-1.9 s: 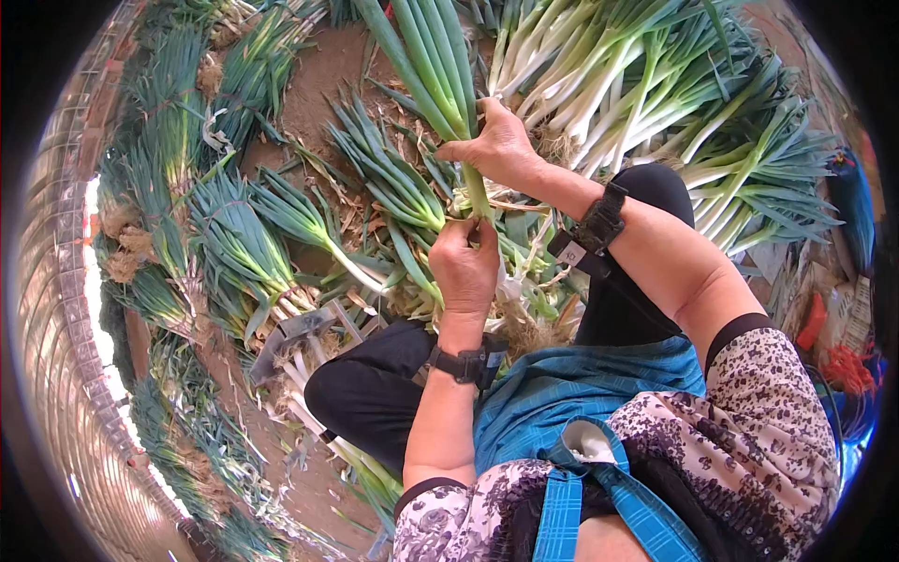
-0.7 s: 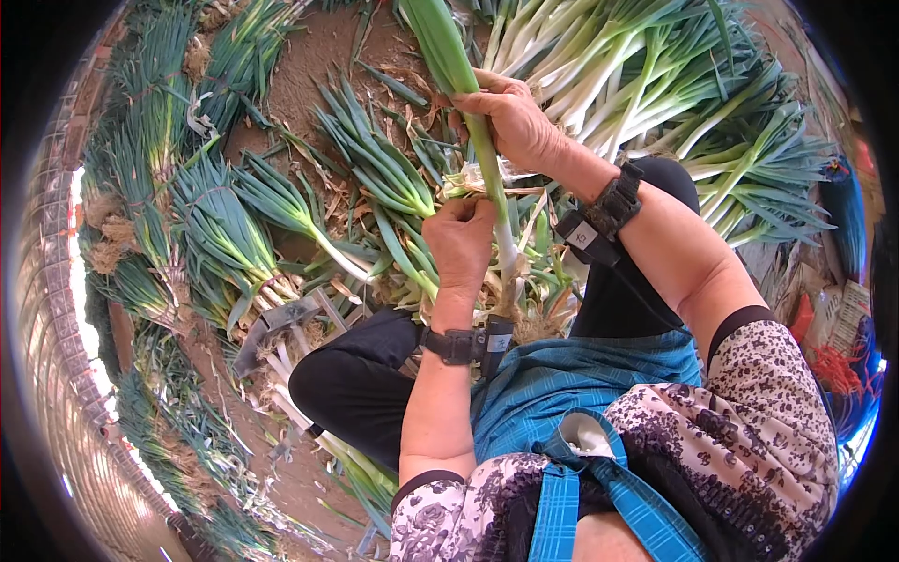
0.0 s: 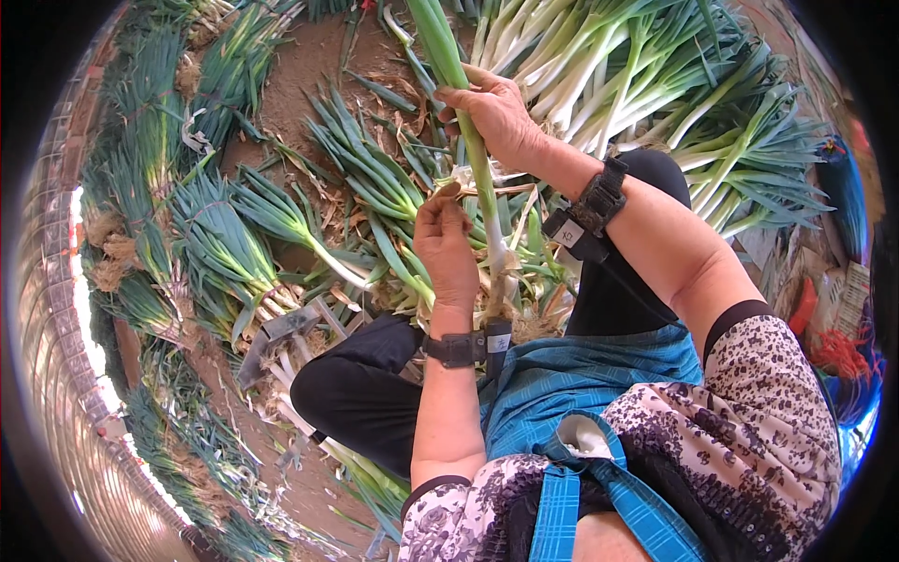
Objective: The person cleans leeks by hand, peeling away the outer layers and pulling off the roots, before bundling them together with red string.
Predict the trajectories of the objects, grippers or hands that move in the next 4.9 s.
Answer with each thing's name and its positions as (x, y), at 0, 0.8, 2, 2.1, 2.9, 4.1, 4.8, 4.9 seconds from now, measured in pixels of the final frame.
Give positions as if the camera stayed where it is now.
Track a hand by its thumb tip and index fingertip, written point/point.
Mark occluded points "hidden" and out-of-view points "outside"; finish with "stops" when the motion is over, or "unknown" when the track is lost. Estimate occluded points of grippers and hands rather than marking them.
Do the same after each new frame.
long leek with green leaves: (482, 169) (481, 176) (523, 157) (528, 154) (541, 151) (585, 143) (751, 151) hidden
thick leek with fanned leaves: (405, 205) (405, 205) (405, 205) (405, 205) (405, 205) (405, 205) (409, 236) (401, 242)
left hand: (459, 200)/(455, 191) (477, 214)/(476, 214) (503, 274)/(504, 284) (496, 290)/(496, 297) (530, 301)/(532, 297) (509, 316)/(522, 326) (447, 265)/(433, 269) (436, 275)/(426, 278)
right hand: (441, 93)/(435, 81) (446, 86)/(435, 76) (511, 29)/(488, 40) (516, 26)/(492, 37) (542, 12)/(515, 17) (601, 39)/(607, 36) (749, 86)/(746, 96) (660, 43)/(654, 48)

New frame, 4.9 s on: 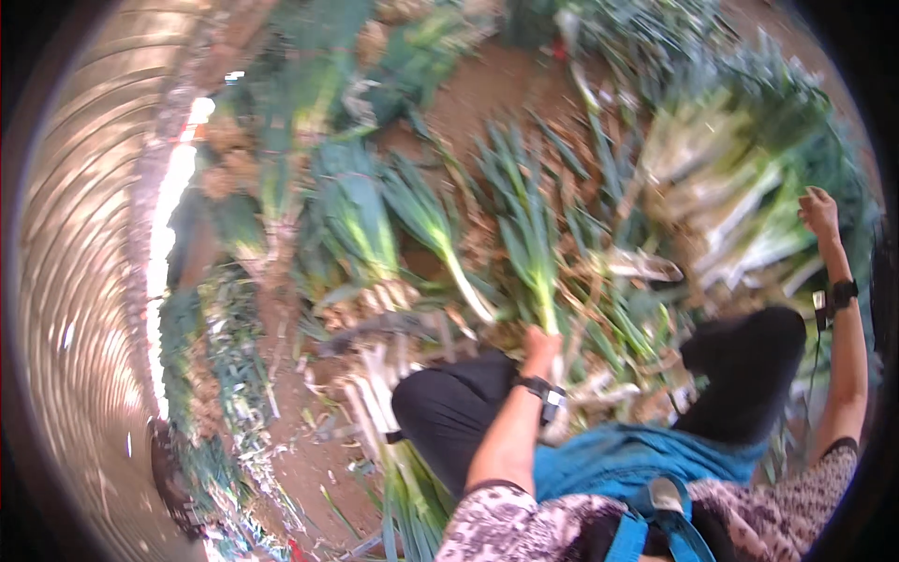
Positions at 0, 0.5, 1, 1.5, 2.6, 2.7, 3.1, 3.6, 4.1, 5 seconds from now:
thick leek with fanned leaves: (544, 292) (588, 287) (547, 282) (652, 265) (654, 234) (663, 236) (666, 245) (671, 249) (668, 265) (686, 253)
left hand: (559, 333)/(547, 332) (573, 296)/(579, 303) (533, 258)/(544, 255) (625, 284)/(645, 296) (626, 253)/(635, 250) (645, 255)/(652, 252) (644, 282)/(642, 281) (638, 291)/(628, 278) (637, 287)/(639, 285) (615, 312)/(609, 303)
right hand: (810, 191)/(804, 193) (583, 246)/(584, 268) (599, 351)/(611, 343) (631, 209)/(629, 227) (627, 212)/(630, 218) (635, 206)/(639, 215) (634, 203)/(636, 210) (658, 180)/(637, 194) (653, 193)/(627, 210) (642, 169)/(635, 185)

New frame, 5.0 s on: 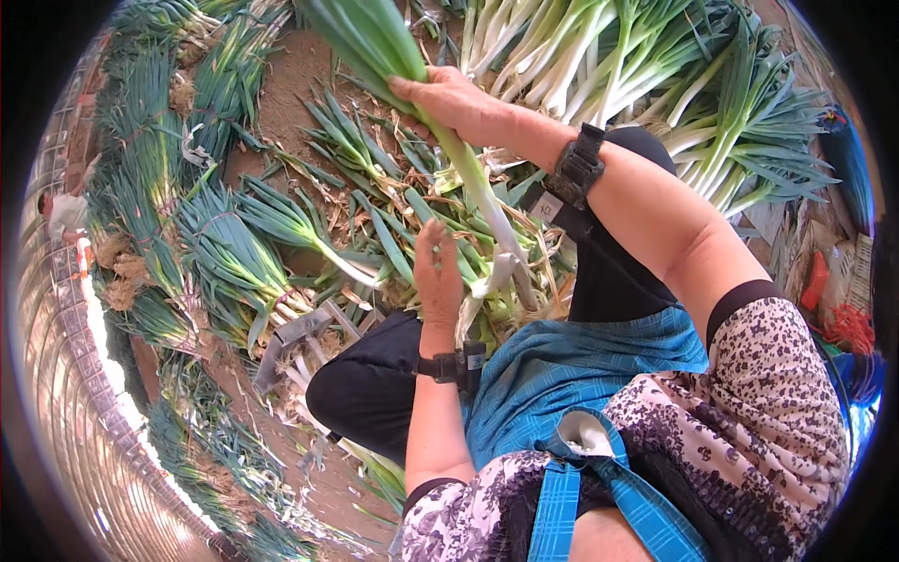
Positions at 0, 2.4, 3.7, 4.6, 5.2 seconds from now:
thick leek with fanned leaves: (447, 138) hidden (724, 167) stops
leek with short bent leaves: (382, 180) (352, 197) (397, 296) (450, 137) (441, 184)
left hand: (454, 230)/(446, 224) (379, 233)/(385, 232) (343, 256)/(352, 247) (479, 265)/(486, 275) (417, 161)/(434, 151)
right hand: (386, 85)/(395, 103) (426, 222)/(431, 222) (465, 291)/(461, 284) (423, 63)/(419, 72) (406, 135)/(410, 128)

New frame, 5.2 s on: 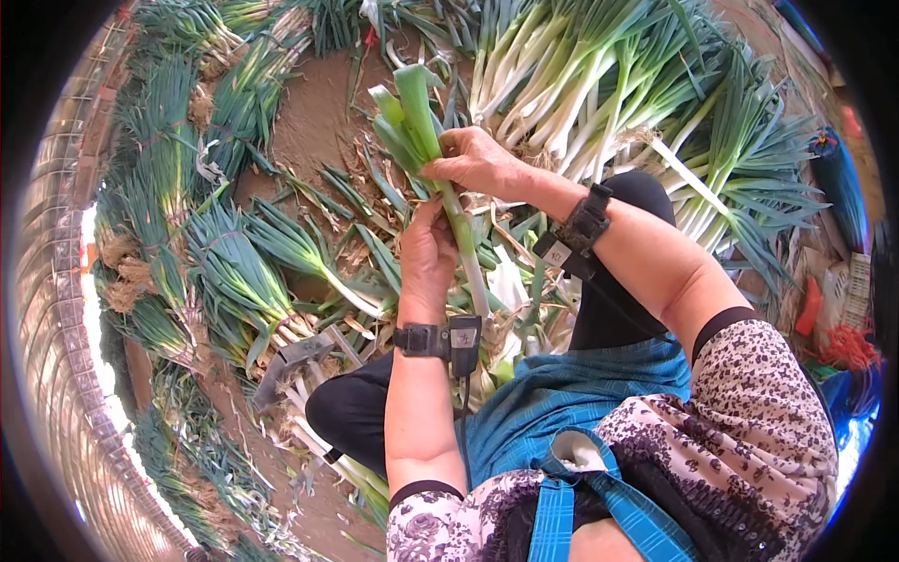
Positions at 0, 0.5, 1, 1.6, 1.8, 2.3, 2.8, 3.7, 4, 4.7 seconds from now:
leek with short bent leaves: (458, 218) (459, 218) (461, 211) (454, 238) (454, 241) (450, 247) (454, 228) (456, 215) (431, 206) (436, 196)
left hand: (435, 196)/(451, 187) (459, 234)/(441, 213) (490, 316)/(484, 312) (438, 236)/(443, 241) (431, 231)/(438, 233) (488, 293)/(494, 296) (451, 251)/(429, 244) (451, 251)/(455, 249) (455, 260)/(449, 261) (461, 256)/(452, 256)
right hand: (428, 170)/(431, 164) (427, 176)/(438, 167) (437, 149)/(438, 144) (425, 186)/(418, 178) (419, 193)/(408, 183) (403, 207)/(399, 215) (418, 195)/(418, 182) (421, 167)/(432, 162) (409, 183)/(412, 184) (415, 151)/(419, 162)

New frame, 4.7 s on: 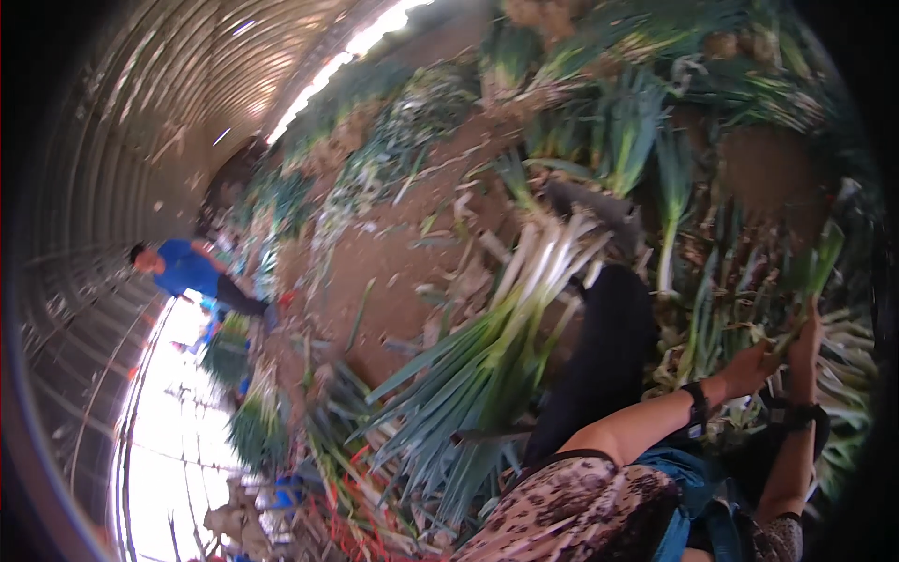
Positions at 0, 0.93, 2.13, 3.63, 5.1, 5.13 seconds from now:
leek with short bent leaves: (794, 326) (788, 341) (774, 332) (765, 324) (788, 328) (791, 331)
left hand: (771, 360)/(764, 352) (719, 406)/(715, 416) (742, 351)/(742, 361) (716, 357)/(716, 354) (723, 356)/(727, 375) (727, 363)/(728, 379)
right hand: (811, 298)/(802, 302) (835, 305)/(829, 307) (818, 276)/(809, 273) (814, 259)/(803, 253) (839, 281)/(824, 277) (841, 284)/(825, 279)

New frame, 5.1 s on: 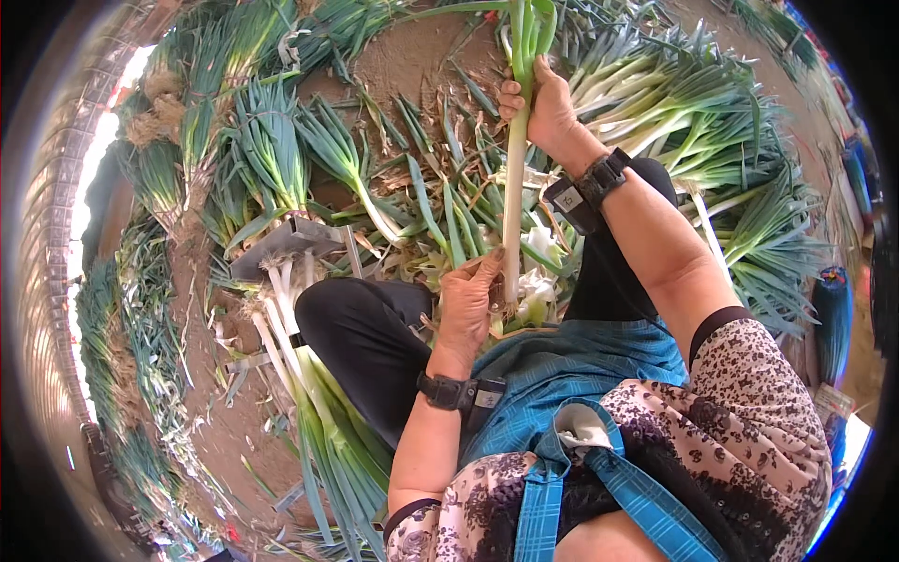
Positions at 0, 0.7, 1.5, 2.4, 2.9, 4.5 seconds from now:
leek with short bent leaves: (517, 152) (516, 159) (569, 139) hidden hidden hidden
heap of leek peelings: (485, 242) (485, 242) (485, 242) (507, 270) (503, 297) hidden
left hand: (480, 251)/(501, 254) (511, 253)/(516, 266) (516, 256)/(511, 265) (464, 269)/(409, 285) (475, 305)/(473, 329) (399, 200)/(402, 208)
right hand: (537, 57)/(512, 72) (544, 63)/(524, 72) (575, 48)/(562, 50) (551, 204)/(591, 220) (547, 277)/(579, 279) (545, 217)/(550, 228)

